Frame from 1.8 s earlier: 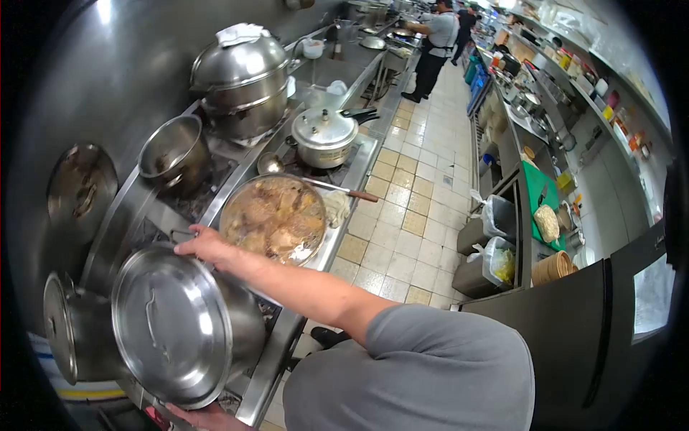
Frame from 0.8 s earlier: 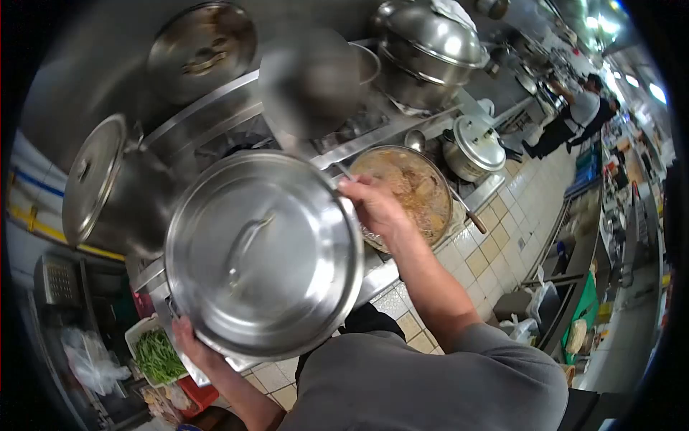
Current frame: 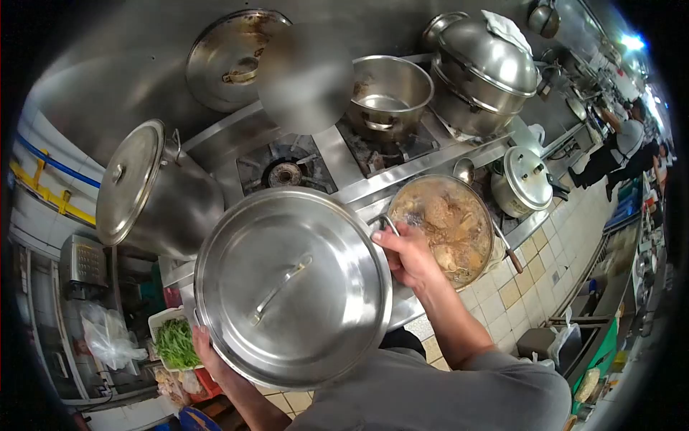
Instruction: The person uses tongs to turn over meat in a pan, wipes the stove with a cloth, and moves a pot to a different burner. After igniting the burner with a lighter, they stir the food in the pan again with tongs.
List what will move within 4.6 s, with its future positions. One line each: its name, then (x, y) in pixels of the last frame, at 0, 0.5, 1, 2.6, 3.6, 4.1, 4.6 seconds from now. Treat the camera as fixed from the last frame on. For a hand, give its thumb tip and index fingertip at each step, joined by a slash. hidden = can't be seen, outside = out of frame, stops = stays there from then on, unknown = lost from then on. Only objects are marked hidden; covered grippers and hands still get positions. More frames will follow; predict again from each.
left hand: (198, 327)/(204, 315) (202, 317)/(212, 307) (222, 310)/(240, 292) (190, 363)/(194, 354) (265, 390)/(268, 384) (184, 320)/(188, 300) (181, 322)/(186, 318)
right hand: (375, 233)/(387, 230) (382, 240)/(395, 239) (386, 242)/(396, 242) (425, 215)/(423, 202) (455, 404)/(455, 404) (499, 400)/(500, 398) (219, 391)/(219, 382)

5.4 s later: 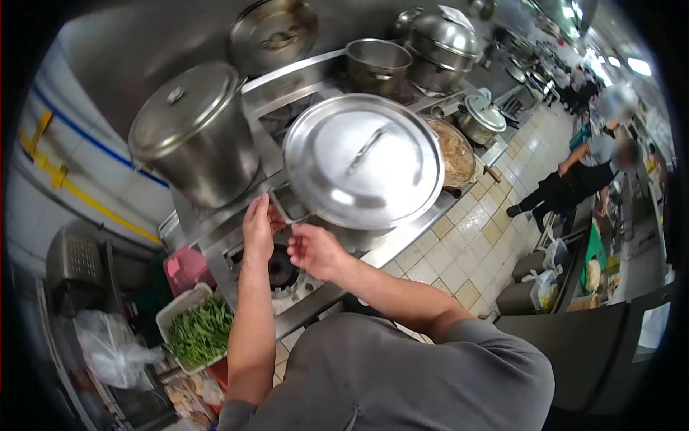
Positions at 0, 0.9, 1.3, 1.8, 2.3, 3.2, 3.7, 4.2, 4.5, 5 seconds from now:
large steel stockpot with bar-handled lid: (363, 164) (363, 164) (363, 164) (363, 164) (365, 168) (370, 158) (370, 158) (367, 134) (363, 103) (338, 90)
left hand: (262, 194)/(273, 195) (270, 184)/(275, 193) (249, 193)/(260, 194) (264, 192)/(276, 190) (266, 194)/(281, 188) (269, 173)/(290, 176) (268, 172)/(288, 174) (258, 141)/(278, 144) (253, 98)/(271, 102) (246, 89)/(260, 92)
right hand: (295, 225)/(295, 230) (301, 211)/(293, 214) (273, 240)/(276, 239) (269, 219)/(276, 189) (275, 217)/(282, 195) (285, 200)/(281, 182) (284, 198)/(279, 182) (271, 169)/(267, 158) (262, 128)/(262, 119) (253, 112)/(254, 104)

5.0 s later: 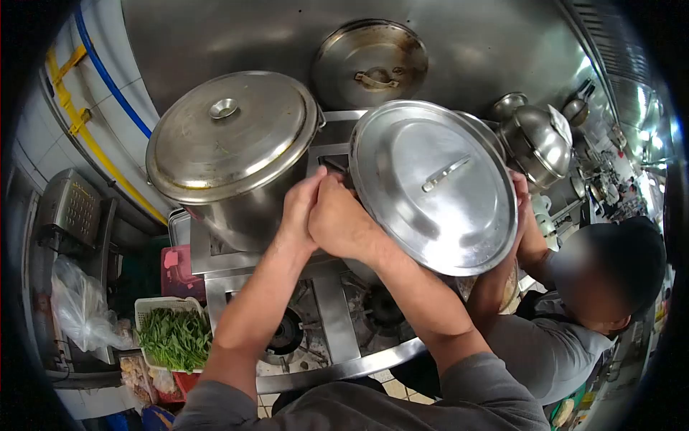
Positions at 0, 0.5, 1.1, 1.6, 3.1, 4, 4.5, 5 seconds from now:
large steel stockpot with bar-handled lid: (431, 191) (420, 173) (409, 161) (402, 155) (387, 162) (395, 151) stops
left hand: (324, 162)/(342, 173) (409, 273)/(380, 232) (388, 239)/(346, 189) (378, 223)/(343, 179) (346, 258)/(345, 250) (252, 401)/(252, 394) (361, 428)/(360, 421) outside
right hand: (322, 201)/(328, 186) (327, 199)/(334, 189) (322, 150)/(324, 146) (414, 155)/(419, 130) (436, 149)/(435, 161) outside outside outside

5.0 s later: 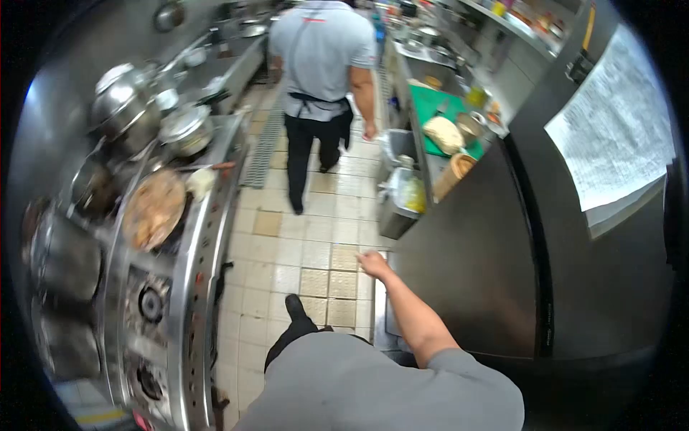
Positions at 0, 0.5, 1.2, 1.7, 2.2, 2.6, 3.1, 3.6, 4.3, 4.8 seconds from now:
crumpled beige cloth: hidden (422, 85) (422, 85) (417, 79) (421, 55) (412, 47) (338, 23) (315, 22) (331, 12) outside
pale beige cloth: hidden hidden hidden (287, 28) (287, 28) (287, 28) (287, 28) (287, 28) (285, 20) outside
left hand: (249, 403)/(251, 406) (262, 220)/(262, 223) (275, 145)/(272, 151) (279, 122)/(277, 127) (317, 59)/(314, 61) (313, 55)/(311, 58) (334, 23)/(334, 27) (302, 21)/(299, 22) (284, 17)/(283, 18) outside
right hand: (356, 253)/(362, 261) (374, 220)/(381, 228) (405, 89)/(408, 90) (416, 80)/(418, 80) (424, 55)/(432, 54) (412, 46)/(415, 46) (340, 20)/(338, 21) (315, 22)/(312, 22) (334, 10)/(332, 11) outside

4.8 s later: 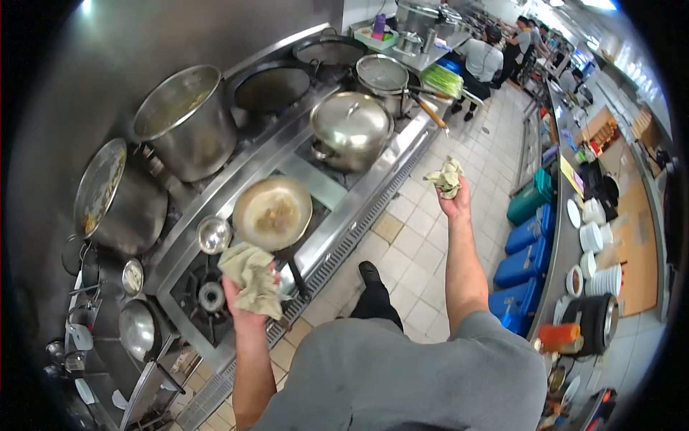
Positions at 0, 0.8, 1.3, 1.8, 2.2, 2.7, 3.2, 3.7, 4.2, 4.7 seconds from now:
smaller steel pot with domed lid: (351, 129) (348, 130) (372, 127) (352, 182) (209, 384) outside hidden hidden hidden hidden
crumpled beige cloth: (446, 178) (387, 101) (414, 95) (416, 108) (212, 348) outside hidden hidden hidden hidden
pale beige cloth: (252, 278) (328, 161) (342, 163) (300, 278) outside outside hidden hidden hidden hidden
left hand: (226, 264)/(248, 247) (312, 150)/(318, 144) (326, 152)/(334, 147) (274, 286)/(284, 266) outside unknown
right hand: (459, 171)/(452, 163) (381, 99)/(374, 102) (410, 93)/(401, 96) (422, 148)/(402, 109) (197, 338)/(184, 312) outside unknown

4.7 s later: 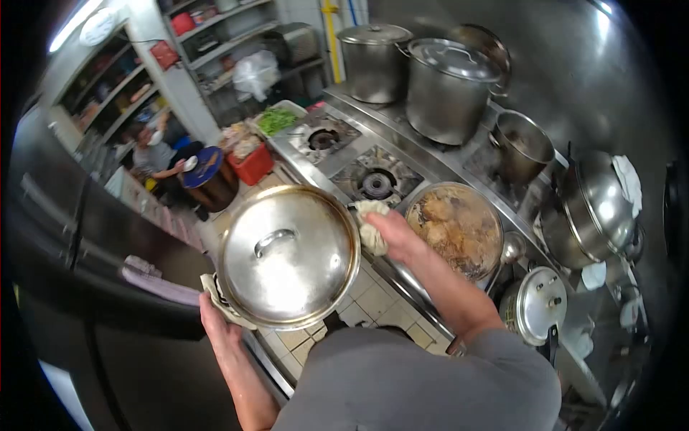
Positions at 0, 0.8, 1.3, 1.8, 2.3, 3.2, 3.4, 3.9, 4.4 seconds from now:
smaller steel pot with domed lid: (289, 256) (379, 167) (389, 167) (389, 167) (389, 167) hidden hidden hidden hidden
crumpled beige cloth: (371, 225) (424, 160) (442, 145) (349, 285) (293, 426) outside outside outside hidden
pale beige cloth: (223, 303) (322, 162) (322, 166) (281, 208) (334, 334) outside outside outside hidden
left hand: (207, 288)/(219, 277) (323, 146)/(334, 149) (322, 151)/(330, 158) (298, 196)/(300, 200) (343, 341)/(352, 344) outside outside outside unknown
right hand: (364, 213)/(357, 212) (426, 148)/(422, 149) (444, 135)/(448, 140) (359, 272)/(360, 280) outside outside outside outside unknown

